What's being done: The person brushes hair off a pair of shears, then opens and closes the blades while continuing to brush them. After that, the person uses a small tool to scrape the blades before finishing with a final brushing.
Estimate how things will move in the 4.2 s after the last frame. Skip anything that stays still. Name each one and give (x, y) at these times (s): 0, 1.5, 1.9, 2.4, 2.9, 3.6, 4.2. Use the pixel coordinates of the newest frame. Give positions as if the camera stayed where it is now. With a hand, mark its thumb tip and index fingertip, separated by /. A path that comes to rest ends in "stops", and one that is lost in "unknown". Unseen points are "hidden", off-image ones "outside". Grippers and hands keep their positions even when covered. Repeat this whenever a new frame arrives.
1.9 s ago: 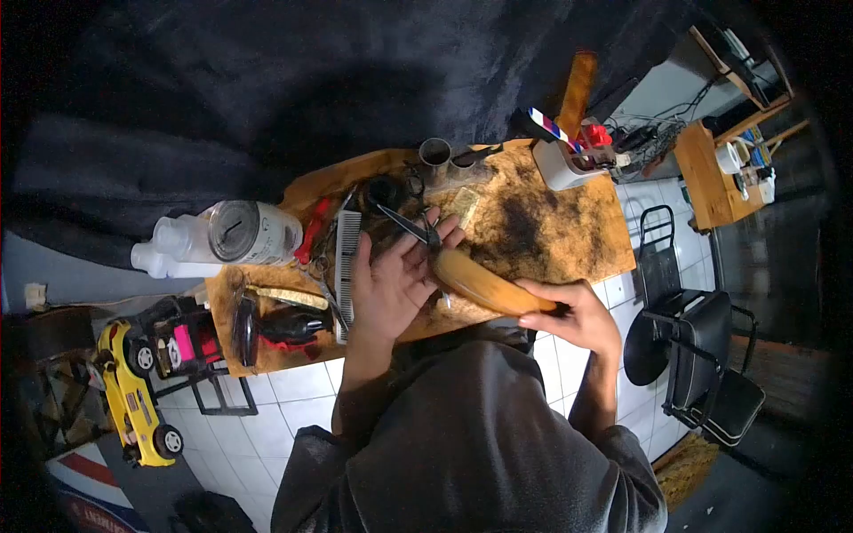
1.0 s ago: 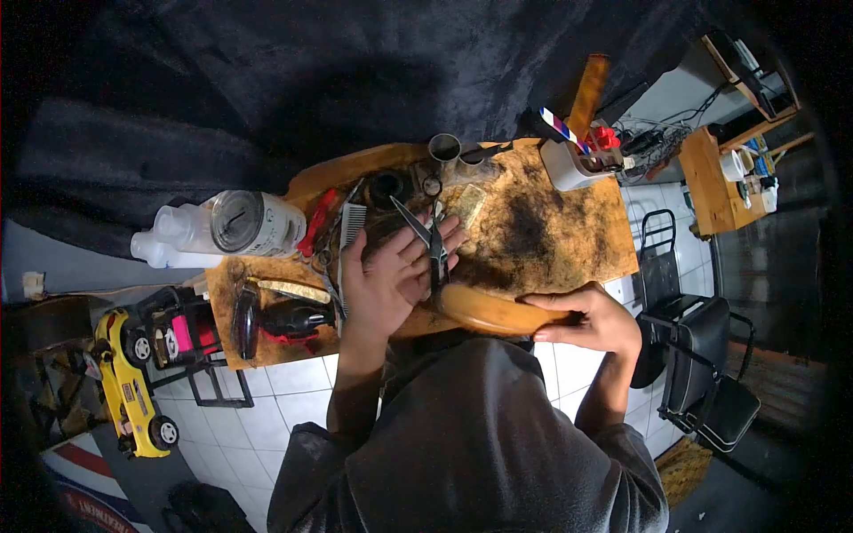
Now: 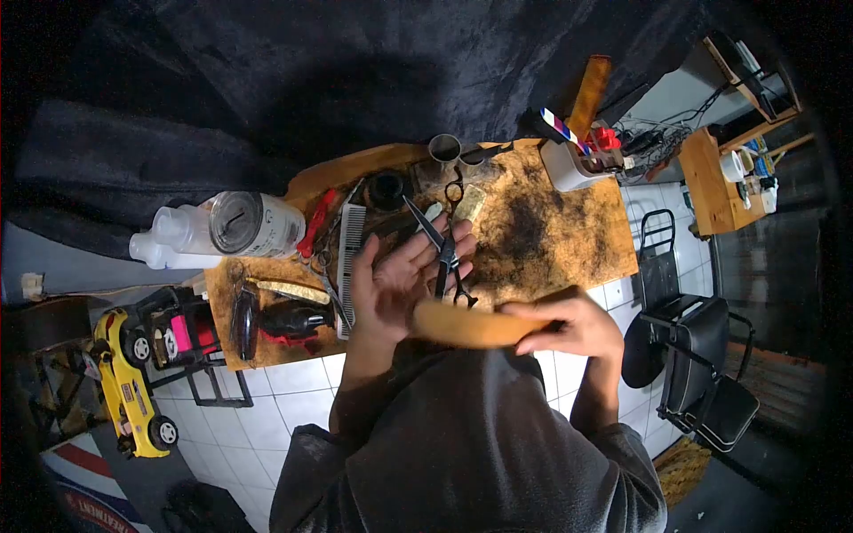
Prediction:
black barber shears: (446, 251) (473, 263) (481, 264) (476, 276) stops
wooden bristle brush: (482, 328) (559, 254) (507, 303) (510, 285) (522, 266) (529, 254) (492, 299)
left hand: (367, 231)/(448, 219) (477, 277)/(477, 250) (480, 312)/(477, 243) (470, 310)/(472, 247) (478, 312)/(471, 244) (476, 320)/(475, 248) (469, 313)/(472, 256)
right hand: (523, 355)/(507, 311) (556, 300)/(559, 257) (532, 338)/(530, 292) (535, 326)/(538, 280) (538, 307)/(544, 263) (545, 299)/(555, 252) (526, 329)/(528, 282)

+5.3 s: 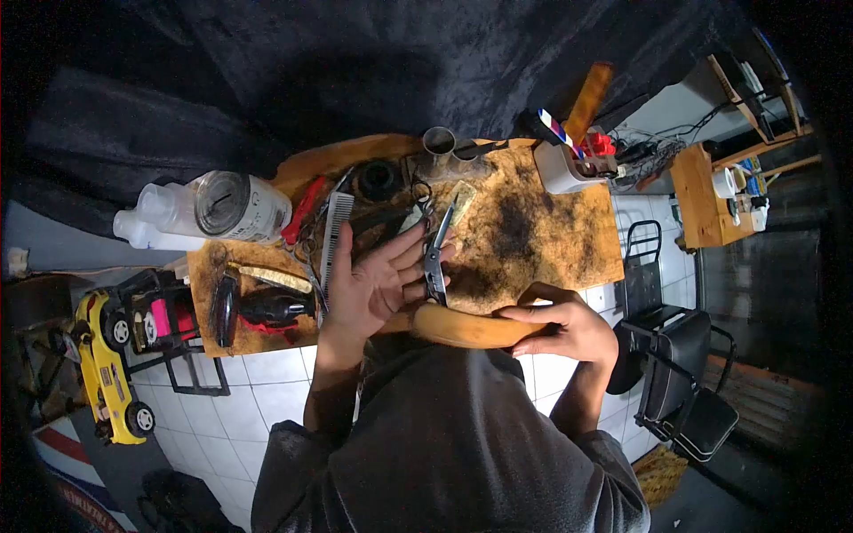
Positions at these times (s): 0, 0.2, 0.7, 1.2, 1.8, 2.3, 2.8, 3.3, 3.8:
black barber shears: (433, 263) (438, 268) (435, 267) (434, 260) (414, 257) (423, 275) (463, 320) (485, 293) (564, 285)
wooden bristle brush: (480, 330) (494, 263) (487, 264) (471, 290) (460, 344) (469, 355) (503, 324) (530, 334) (620, 253)
left hand: (334, 221)/(431, 225) (348, 228)/(436, 237) (341, 226)/(429, 230) (332, 229)/(425, 232) (315, 228)/(411, 217) (336, 249)/(423, 239) (454, 337)/(462, 283) (456, 262)/(497, 257) (581, 284)/(573, 262)
right hand: (518, 357)/(504, 311) (515, 312)/(522, 263) (512, 324)/(513, 268) (507, 335)/(502, 284) (512, 365)/(491, 321) (513, 382)/(496, 338) (530, 366)/(535, 319) (547, 369)/(559, 324) (627, 286)/(641, 265)

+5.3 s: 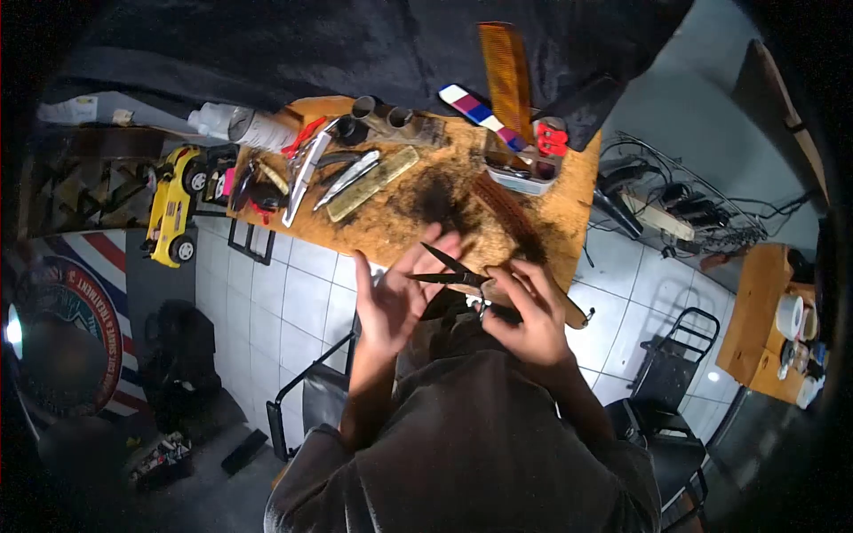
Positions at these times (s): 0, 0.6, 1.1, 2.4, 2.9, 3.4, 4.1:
black barber shears: (473, 280) (382, 216) (317, 217) (294, 254) (354, 280) (390, 262) (412, 192)
left hand: (347, 250)/(437, 230) (275, 167)/(365, 136) (253, 134)/(320, 136) (257, 201)/(275, 200) (343, 191)/(361, 192) (352, 179)/(383, 174) (350, 177)/(354, 162)
right hand: (486, 314)/(494, 268) (429, 243)/(411, 211) (313, 260)/(323, 209) (298, 304)/(281, 271) (369, 333)/(331, 299) (372, 339)/(365, 289) (412, 243)/(436, 179)

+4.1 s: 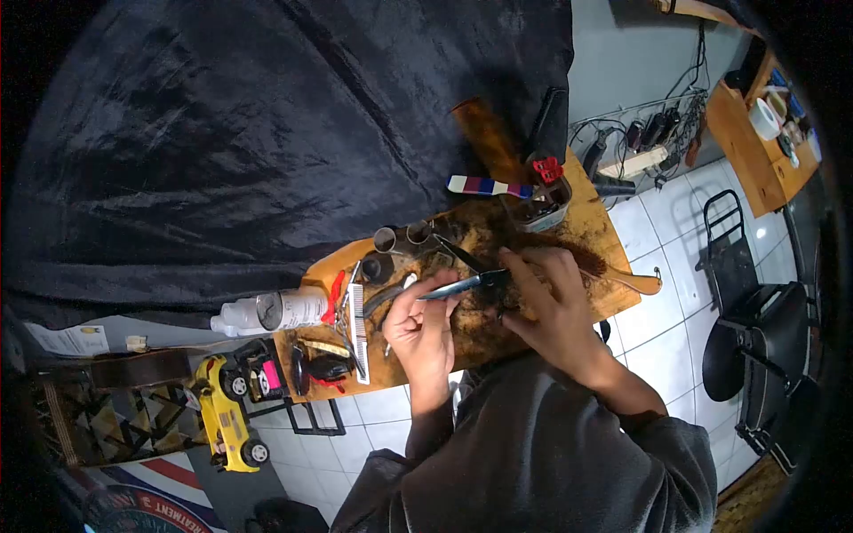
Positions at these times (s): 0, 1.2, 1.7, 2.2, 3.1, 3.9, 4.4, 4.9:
black barber shears: (488, 277) (519, 265) (532, 280) (512, 304) (497, 331) (494, 328) (489, 318) (492, 329)
clump of dark hair: hidden (487, 280) (469, 272) (446, 273) (445, 298) (448, 293) (458, 295) (456, 292)
left hand: (432, 296)/(428, 281) (488, 314)/(479, 263) (462, 287)/(459, 256) (453, 271)/(442, 248) (439, 300)/(434, 287) (440, 300)/(435, 287) (452, 301)/(445, 286) (451, 297)/(442, 286)
right hand: (510, 319)/(505, 253) (539, 305)/(544, 264) (527, 319)/(538, 283) (512, 354)/(508, 320) (502, 377)/(488, 340) (495, 375)/(489, 347) (494, 369)/(493, 354) (494, 381)/(487, 345)

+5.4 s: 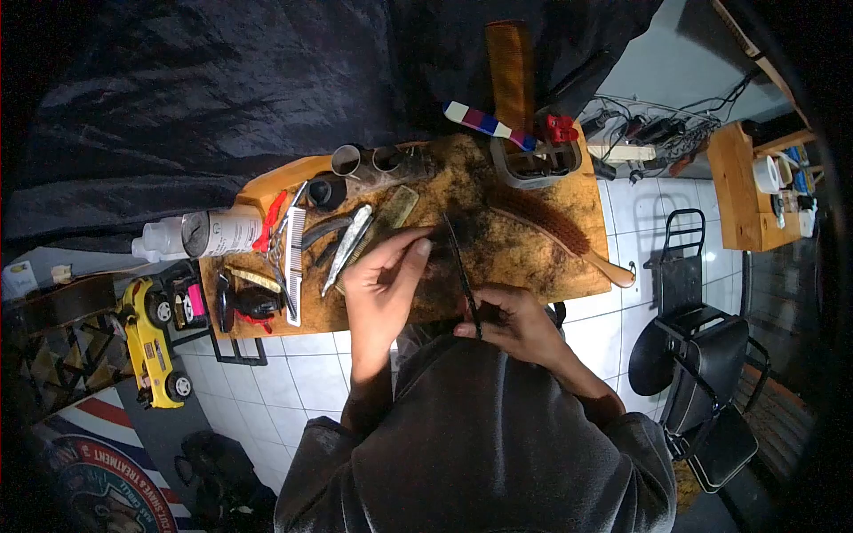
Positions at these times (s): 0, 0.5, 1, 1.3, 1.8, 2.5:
clump of dark hair: (439, 239) (451, 255) (437, 239) (443, 244) (442, 239) (458, 249)
left hand: (423, 249)/(422, 234) (439, 262)/(434, 251) (422, 248)/(420, 231) (426, 253)/(420, 226) (426, 251)/(422, 232) (442, 259)/(442, 248)
right hand: (459, 335)/(463, 313) (454, 350)/(453, 312) (459, 340)/(462, 316) (457, 353)/(454, 316) (459, 336)/(464, 316) (458, 344)/(460, 315)

